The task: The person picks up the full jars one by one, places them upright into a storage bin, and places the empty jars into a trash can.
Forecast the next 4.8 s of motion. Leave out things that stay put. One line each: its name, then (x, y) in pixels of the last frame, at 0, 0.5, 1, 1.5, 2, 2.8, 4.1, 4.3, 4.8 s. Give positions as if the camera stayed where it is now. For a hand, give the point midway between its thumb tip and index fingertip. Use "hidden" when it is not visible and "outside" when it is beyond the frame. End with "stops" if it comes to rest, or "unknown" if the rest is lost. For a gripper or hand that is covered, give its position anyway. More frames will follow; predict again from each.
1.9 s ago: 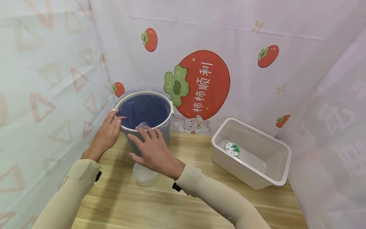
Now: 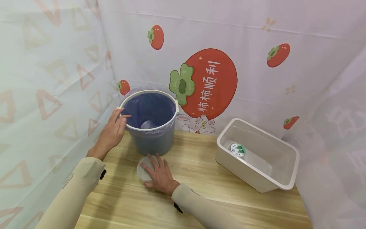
empty translucent plastic jar: (149, 172) (150, 172) (155, 169) (160, 168) (166, 159) (172, 152) (156, 114) (153, 112) (150, 113)
right hand: (141, 174) (142, 174) (147, 172) (152, 172) (158, 161) (165, 152) (148, 113) (145, 111) (142, 110)

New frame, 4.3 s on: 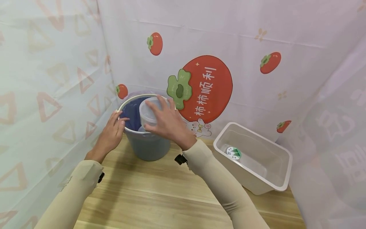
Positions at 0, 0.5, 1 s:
right hand: (145, 113) (141, 113) (138, 109)

